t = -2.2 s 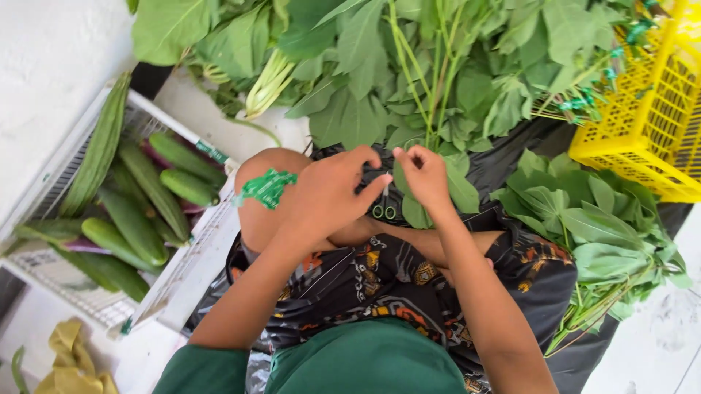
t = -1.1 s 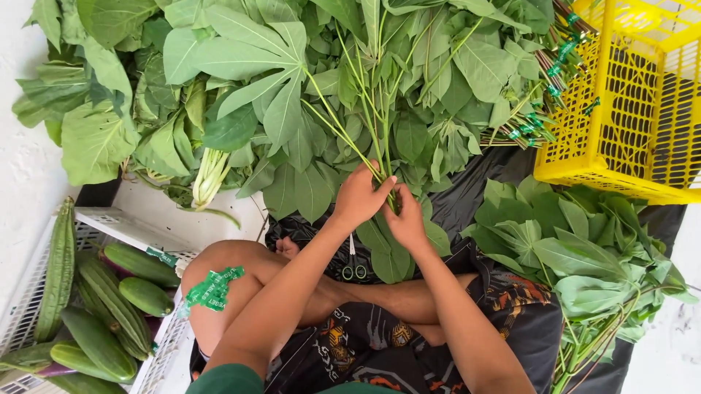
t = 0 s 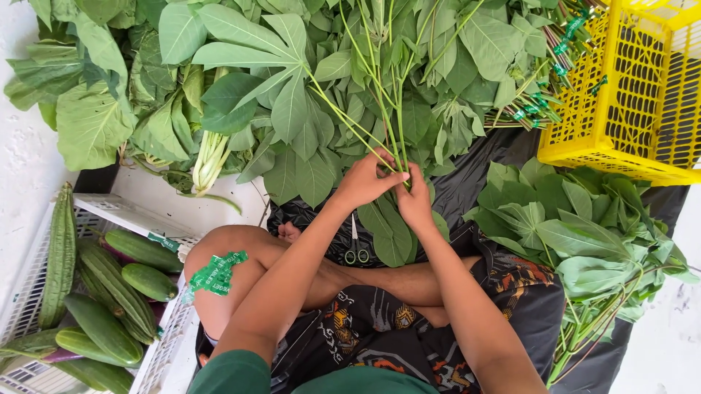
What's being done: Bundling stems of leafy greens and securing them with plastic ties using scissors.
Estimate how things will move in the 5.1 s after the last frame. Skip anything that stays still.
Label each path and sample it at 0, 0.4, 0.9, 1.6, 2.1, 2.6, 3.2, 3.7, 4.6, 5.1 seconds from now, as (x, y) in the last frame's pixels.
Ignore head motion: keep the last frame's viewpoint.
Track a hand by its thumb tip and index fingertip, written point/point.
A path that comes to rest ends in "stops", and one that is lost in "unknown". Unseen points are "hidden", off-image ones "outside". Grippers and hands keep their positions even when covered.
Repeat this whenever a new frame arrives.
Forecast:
loose bunch of cassava leaf stems: (361, 79) (364, 79) (350, 71) (389, 177) outside (629, 317) (621, 294) (603, 277) stops
left hand: (404, 177)/(392, 165) (399, 153)/(383, 156) (380, 171)/(406, 149) (489, 341)/(501, 291) outside (639, 366)/(615, 343) (637, 355)/(606, 345) (631, 357)/(615, 349) (425, 270)/(416, 243) (399, 261)/(390, 237)
right hand: (399, 175)/(397, 166) (398, 175)/(399, 191) (389, 208)/(396, 227) (466, 328)/(474, 317) outside outside outside outside (471, 268)/(471, 257) (426, 261)/(429, 246)

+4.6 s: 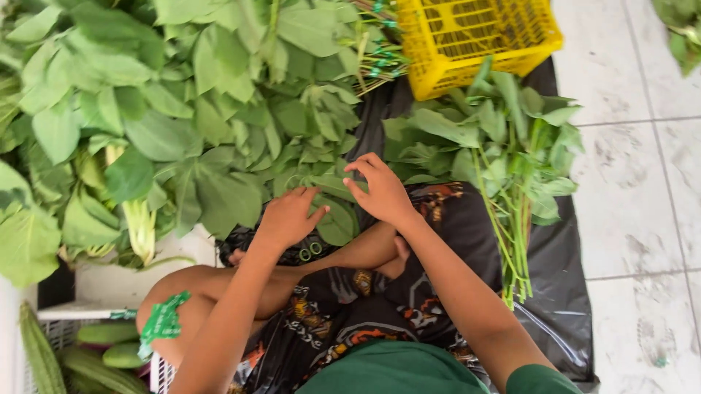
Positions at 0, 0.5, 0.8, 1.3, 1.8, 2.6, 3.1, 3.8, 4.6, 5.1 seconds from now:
cassava leaf bunch with green and reddish stems: hidden hidden hidden hidden hidden hidden hidden (108, 34) (161, 27) (123, 53)
left hand: (326, 206)/(317, 191) (322, 216)/(312, 202) (320, 213)/(310, 200) (251, 166)/(247, 164) (161, 153)/(162, 157) (77, 160)/(86, 164) (113, 143)/(114, 145) (160, 140)/(162, 141) (170, 137)/(172, 137) (173, 134)/(182, 135)
right hand: (349, 182)/(347, 174) (333, 201)/(336, 190) (335, 189)/(337, 189) (337, 183)/(337, 179) (317, 172)/(313, 172) (102, 140)/(72, 107) outside outside outside (118, 19)/(122, 24)

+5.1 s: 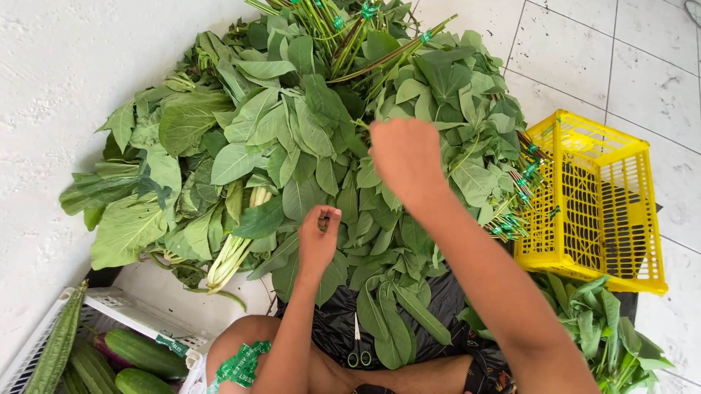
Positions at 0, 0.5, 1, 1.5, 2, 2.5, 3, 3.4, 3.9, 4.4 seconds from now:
cassava leaf bunch with green and reddish stems: (372, 159) (357, 195) (367, 239) (423, 229) (199, 154) (149, 172) (132, 182) (125, 183) (171, 177) (199, 166)
cassava leaf bunch with green ties: (290, 115) (290, 115) (290, 115) (290, 115) (290, 115) (299, 139) (318, 198) (383, 282) (369, 292) (369, 283)
green plastic tie: hidden (370, 225) (384, 320) hidden hidden hidden hidden hidden hidden hidden
left hand: (335, 211)/(338, 214) (339, 219)/(370, 222) (404, 291)/(407, 290) (410, 341)/(416, 318) (270, 224)/(239, 204) (248, 216)/(216, 207) (233, 218)/(200, 212) (236, 222)/(204, 215) (264, 219)/(232, 205) (275, 214)/(245, 199)
right hand: (389, 139)/(388, 142) (370, 240)/(372, 236) (378, 349)/(380, 354) outside/(389, 387) (357, 284)/(358, 282) (281, 154)/(310, 87) (345, 230)/(355, 210) (440, 304)/(424, 273) (389, 270)/(391, 249) (357, 248)/(376, 219)

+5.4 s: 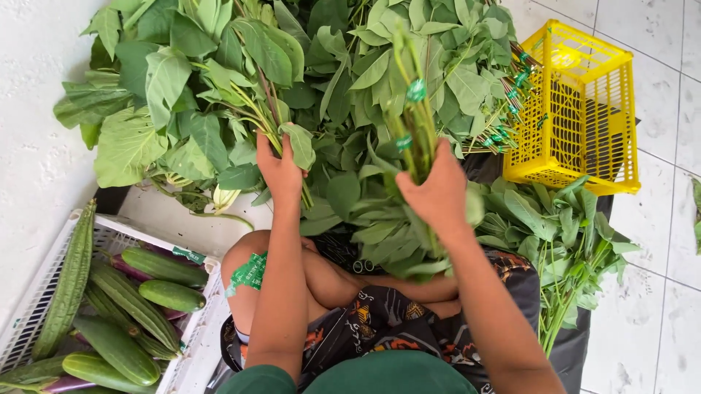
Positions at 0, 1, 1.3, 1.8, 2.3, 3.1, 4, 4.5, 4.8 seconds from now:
cassava leaf bunch with green and reddish stems: (225, 79) (249, 72) (301, 74) (342, 102) (346, 108) (388, 100) (385, 117) (375, 115) (384, 117)
cassava leaf bunch with green ties: (414, 197) (397, 76) (397, 76) (397, 76) hidden hidden hidden hidden hidden
small green-handled scissors: (364, 264) (364, 264) (364, 264) (364, 264) (361, 255) (436, 259) (426, 244) stops
green plastic tie: hidden hidden hidden (360, 190) (358, 196) (389, 213) (402, 209) (390, 208) (398, 210)
left hand: (280, 133)/(264, 115) (300, 136)/(282, 117) (344, 136)/(345, 124) (368, 162)/(357, 159) (367, 161)/(362, 168) (393, 179)/(401, 159) (406, 178)/(404, 179) (398, 181)/(393, 177) (409, 183)/(403, 187)
right hand: (405, 174)/(426, 150) (415, 230)/(406, 214) (407, 223)/(398, 220) (366, 262)/(366, 249) (360, 270)/(367, 255) (420, 262)/(434, 269) (416, 251)/(414, 253) (428, 247)/(407, 253) (420, 249)/(411, 250)

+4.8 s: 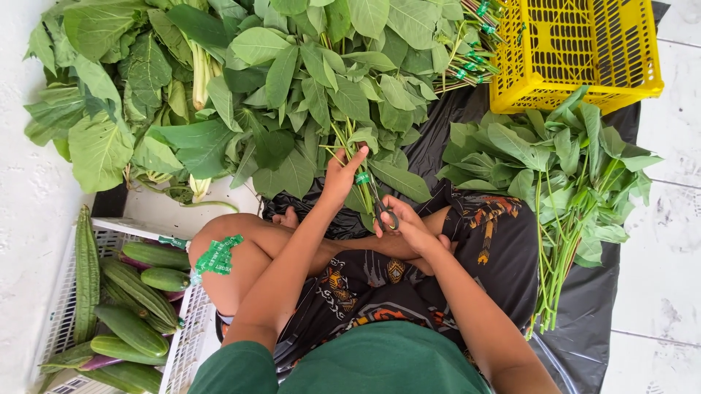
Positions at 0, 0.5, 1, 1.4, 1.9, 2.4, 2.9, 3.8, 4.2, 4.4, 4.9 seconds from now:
cassava leaf bunch with green and reddish stems: (325, 85) (329, 87) (326, 87) (326, 87) (327, 90) (327, 95) (329, 98) (333, 107) stops
small green-handled scissors: (379, 206) (376, 209) (376, 211) (375, 209) (391, 196) hidden hidden (394, 185) stops
green plastic tie: (361, 177) (362, 183) (361, 185) (359, 184) (359, 187) (368, 188) (373, 188) (377, 189) (379, 193) (378, 195) (354, 199)
left hand: (364, 148)/(365, 154) (366, 154)/(363, 163) (365, 156)/(365, 160) (364, 153)/(361, 163) (366, 156)/(361, 167) (373, 181)/(364, 165) (372, 182)/(366, 166) (381, 189)/(373, 162) (380, 182)/(377, 169) (381, 184)/(377, 170) (374, 170)/(369, 175)
right hand: (382, 213)/(379, 216) (371, 218)/(378, 214) (372, 217)/(378, 212) (372, 219)/(379, 211) (383, 201)/(392, 198) (390, 213)/(393, 213) (390, 213)/(394, 212) (390, 192)/(389, 196) (386, 198)/(390, 194) (386, 201)/(388, 198) (362, 223)/(363, 206)

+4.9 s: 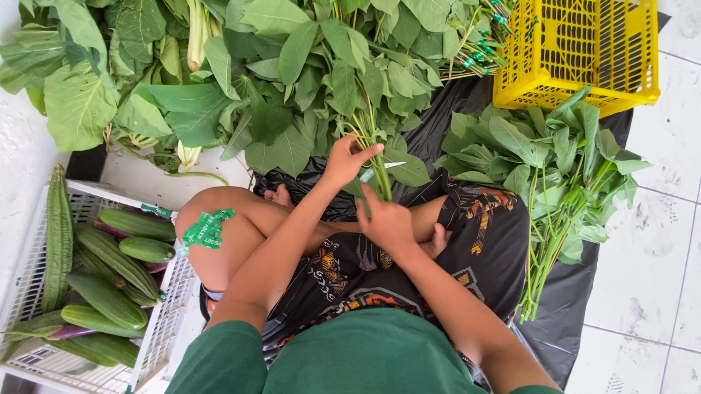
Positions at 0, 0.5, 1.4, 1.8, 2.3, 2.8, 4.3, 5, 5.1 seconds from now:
cassava leaf bunch with green and reddish stems: (340, 71) (332, 73) (331, 82) stops
green plastic tie: (365, 178) (385, 149) stops
left hand: (377, 145)/(371, 150) (368, 139)/(364, 137) (355, 146)/(356, 141) (338, 117)/(338, 114) (336, 122)/(331, 119) (345, 141)/(342, 117) (347, 141)/(341, 127) (346, 135)/(340, 126) (346, 134)/(339, 126)
right hand: (361, 201)/(364, 184) (380, 194)/(387, 171) (380, 173)/(381, 165) (381, 171)/(384, 163) (389, 167)/(390, 161) stops

